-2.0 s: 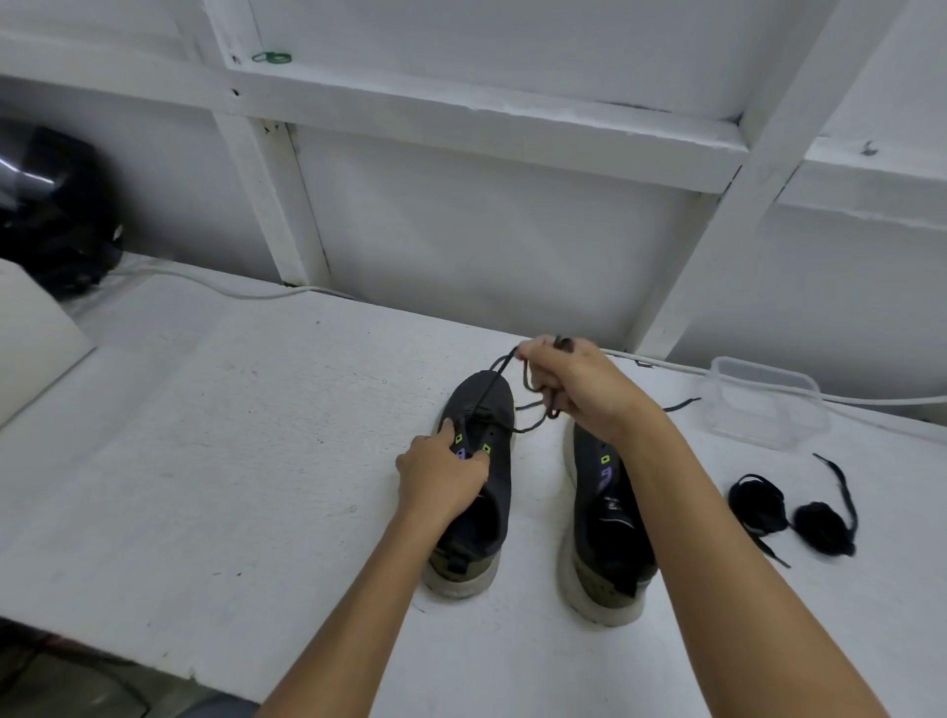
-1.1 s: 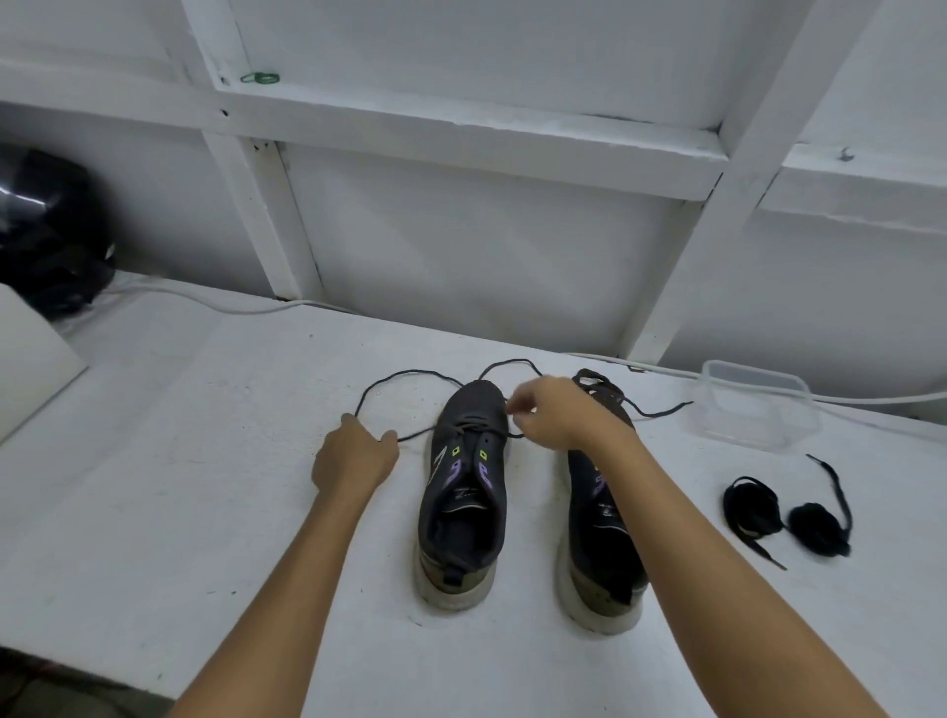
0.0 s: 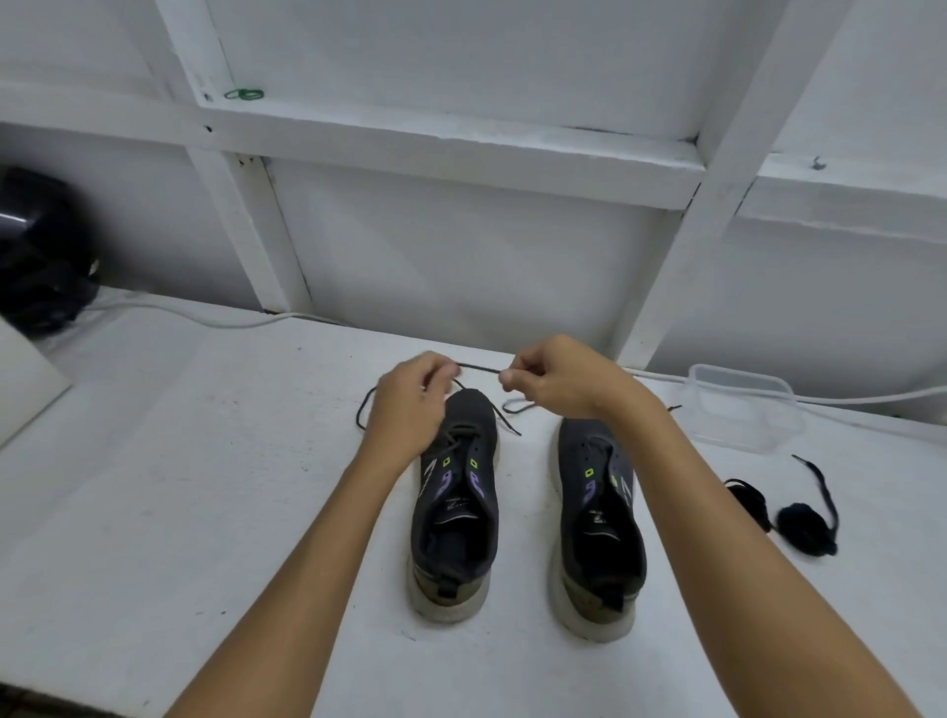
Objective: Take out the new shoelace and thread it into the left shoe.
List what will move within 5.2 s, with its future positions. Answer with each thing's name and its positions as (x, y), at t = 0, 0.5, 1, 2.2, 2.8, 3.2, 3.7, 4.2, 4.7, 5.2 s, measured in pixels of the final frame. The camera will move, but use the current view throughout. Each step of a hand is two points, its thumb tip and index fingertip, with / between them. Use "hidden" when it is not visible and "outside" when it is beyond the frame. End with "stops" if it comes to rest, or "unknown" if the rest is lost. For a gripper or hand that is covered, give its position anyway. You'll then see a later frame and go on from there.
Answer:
dark shoelace: (479, 370) (479, 379) (408, 379) (457, 378) (437, 380) (431, 376) (430, 375) (432, 377) (434, 375) (465, 384)
left hand: (445, 365)/(456, 371) (464, 373)/(471, 379) (346, 361)/(353, 366) (437, 398)/(435, 403) (460, 433)/(467, 435) (453, 434)/(459, 427) (450, 432)/(460, 425) (452, 437)/(462, 424) (453, 432)/(459, 431) (444, 429)/(451, 430)
right hand: (501, 374)/(507, 392) (487, 371)/(491, 393) (534, 391)/(520, 407) (507, 404)/(509, 420) (482, 433)/(479, 428) (478, 427)/(480, 421) (474, 421)/(478, 416) (470, 425)/(464, 416) (481, 428)/(473, 441) (541, 433)/(530, 418)

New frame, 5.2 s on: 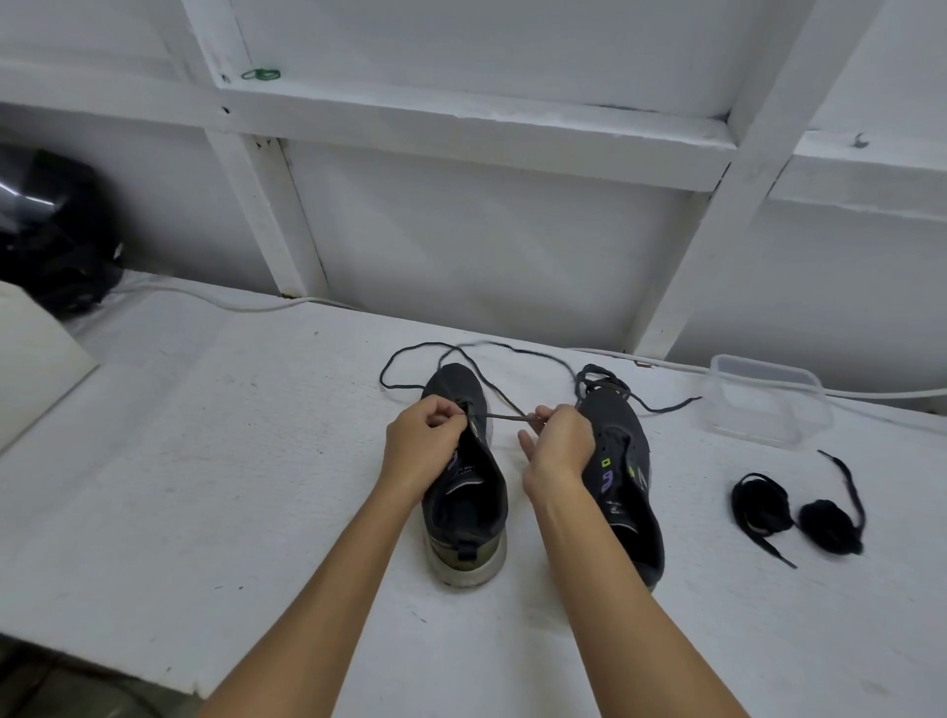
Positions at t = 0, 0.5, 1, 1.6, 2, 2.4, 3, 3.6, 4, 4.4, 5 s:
dark shoelace: (479, 370) (479, 374) (472, 374) (442, 377) (460, 374) (442, 377) (460, 374) (443, 375) (465, 351) (459, 343) (469, 345)
left hand: (457, 416)/(464, 416) (444, 404)/(449, 402) (413, 391)/(419, 404) (397, 351)/(406, 360) (459, 419)/(458, 417) (405, 358)/(388, 370) (465, 418)/(471, 406) (434, 353)/(433, 362) (459, 328)/(460, 333) (410, 370)/(400, 365) (461, 319)/(470, 328)
right hand: (555, 422)/(545, 406) (443, 435)/(453, 447) (458, 455)/(466, 442) (464, 450)/(469, 443) (458, 446)/(470, 424) (461, 449)/(471, 432) (463, 447)/(473, 427) (466, 447)/(483, 440) (472, 372)/(464, 382) (523, 340)/(509, 344) (493, 357)/(481, 356)

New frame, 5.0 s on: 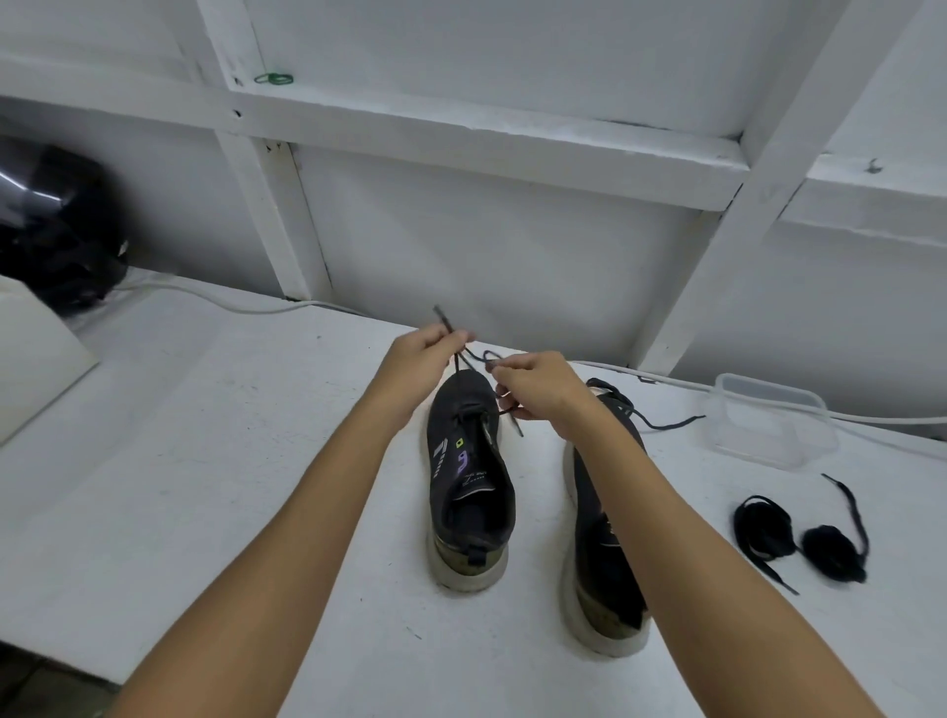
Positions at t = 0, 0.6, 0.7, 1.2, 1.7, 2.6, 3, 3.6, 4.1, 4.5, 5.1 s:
dark shoelace: (473, 357) (479, 350) (480, 357) (487, 400) (477, 364) (462, 384) (499, 369) stops
left hand: (466, 330)/(475, 340) (436, 356)/(420, 394) (423, 344)/(413, 383) (430, 346)/(427, 377) (443, 343)/(441, 376) (448, 365)/(453, 393) (410, 428)/(434, 417) (439, 422)/(440, 413) (442, 434)/(439, 423) (444, 428)/(445, 423) (453, 430)/(459, 410)
right hand: (497, 369)/(484, 368) (529, 318)/(520, 333) (570, 301)/(561, 315) (570, 353)/(576, 377) (502, 352)/(495, 371) (464, 385)/(453, 378) (524, 350)/(516, 356) (485, 427)/(477, 441) (467, 436)/(460, 430) (465, 436)/(459, 430) (468, 434)/(459, 441)

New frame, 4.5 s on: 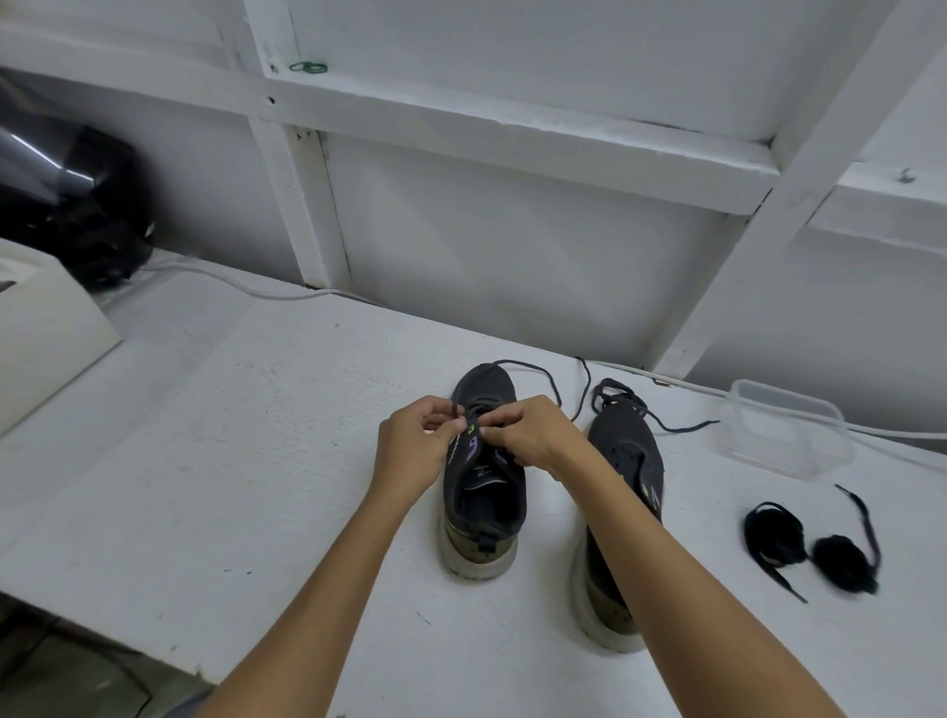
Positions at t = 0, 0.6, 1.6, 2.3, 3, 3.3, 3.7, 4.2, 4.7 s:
dark shoelace: (513, 367) (515, 367) (533, 391) (525, 406) (531, 412) (541, 413) (530, 403) (524, 386) (506, 411)
left hand: (461, 419)/(461, 414) (470, 422)/(476, 402) (533, 468)/(474, 405) (518, 467)/(503, 442) (518, 463)/(500, 435) (520, 461)/(495, 414) (519, 462)/(500, 419) (518, 422)/(501, 367) (467, 410)/(457, 415)
right hand: (480, 429)/(474, 422) (484, 427)/(475, 433) (566, 355)/(552, 365) (523, 420)/(525, 435) (528, 410)/(525, 418) (531, 367)/(557, 390) (525, 368)/(527, 389) (492, 360)/(493, 356) (535, 459)/(532, 454)

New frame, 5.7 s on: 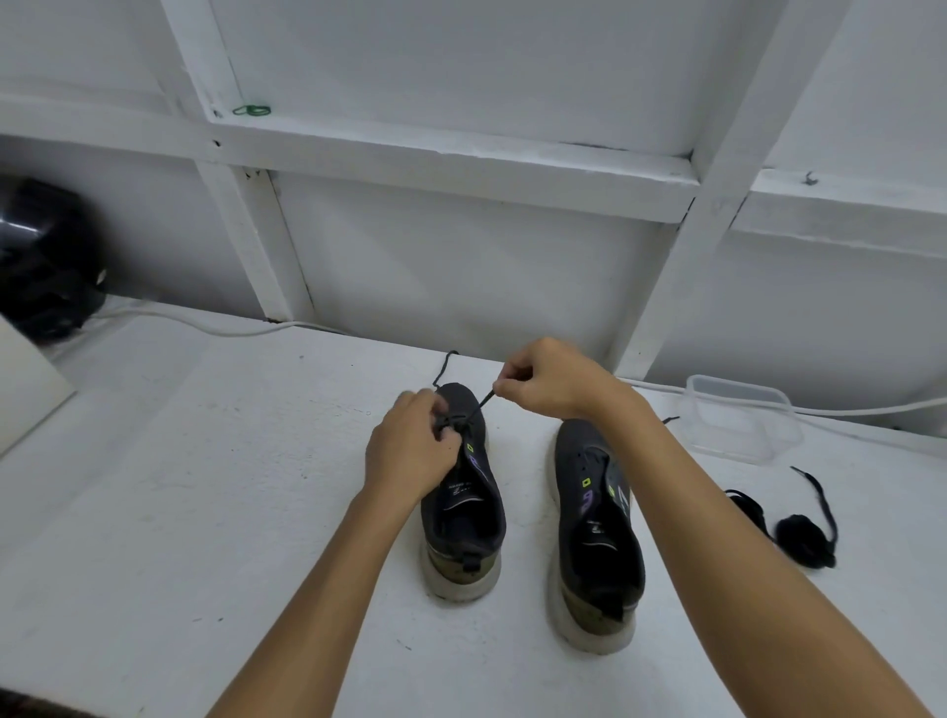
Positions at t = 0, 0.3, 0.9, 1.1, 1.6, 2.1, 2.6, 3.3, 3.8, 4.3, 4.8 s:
dark shoelace: (476, 407) (472, 382) (470, 360) (476, 377) (448, 374) (454, 377) (467, 389) (451, 411) (452, 412) (455, 414) (464, 421)
left hand: (449, 426)/(443, 412) (445, 387)/(443, 402) (455, 375)/(461, 373) (478, 381)/(486, 363) (394, 363)/(382, 332) (417, 368)/(422, 377) (460, 432)/(456, 446) (462, 450)/(470, 449) (459, 459)/(467, 449) (448, 434)/(451, 440) (441, 426)/(432, 429)
right hand: (498, 385)/(502, 397) (501, 378)/(509, 390) (490, 366)/(497, 381) (481, 372)/(486, 388) (500, 375)/(494, 391) (519, 397)/(500, 404) (520, 408)/(515, 410) (484, 438)/(479, 433) (474, 446)/(471, 445) (488, 436)/(479, 461) (426, 476)/(451, 471)

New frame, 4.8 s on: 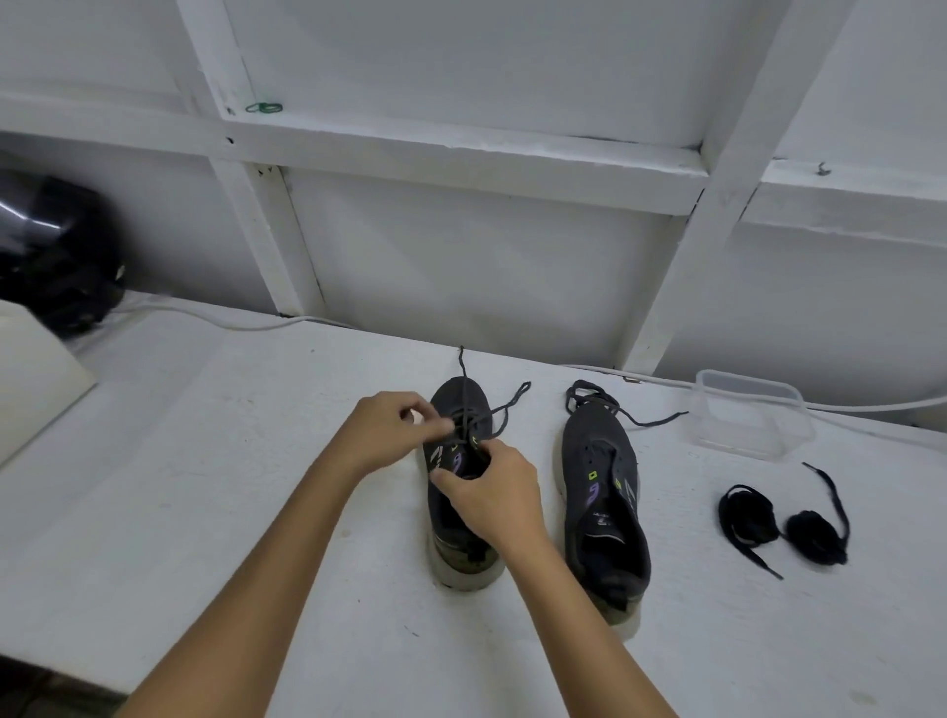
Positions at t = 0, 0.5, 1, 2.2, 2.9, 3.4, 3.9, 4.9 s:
dark shoelace: (471, 413) (465, 415) (448, 410) (442, 373) (513, 363) (496, 348) (467, 363) (459, 422)
left hand: (448, 418)/(440, 420) (442, 400)/(425, 415) (423, 376)/(424, 388) (432, 340)/(444, 352) (477, 405)/(459, 402) (450, 333)/(466, 341) (458, 322)/(469, 355) (425, 453)/(430, 446)
right hand: (433, 466)/(458, 462) (455, 466)/(461, 456) (460, 465)/(461, 449) (445, 441)/(458, 431) (544, 304)/(521, 309) (532, 332)/(519, 342) (453, 349)/(450, 371) (479, 406)/(471, 405)

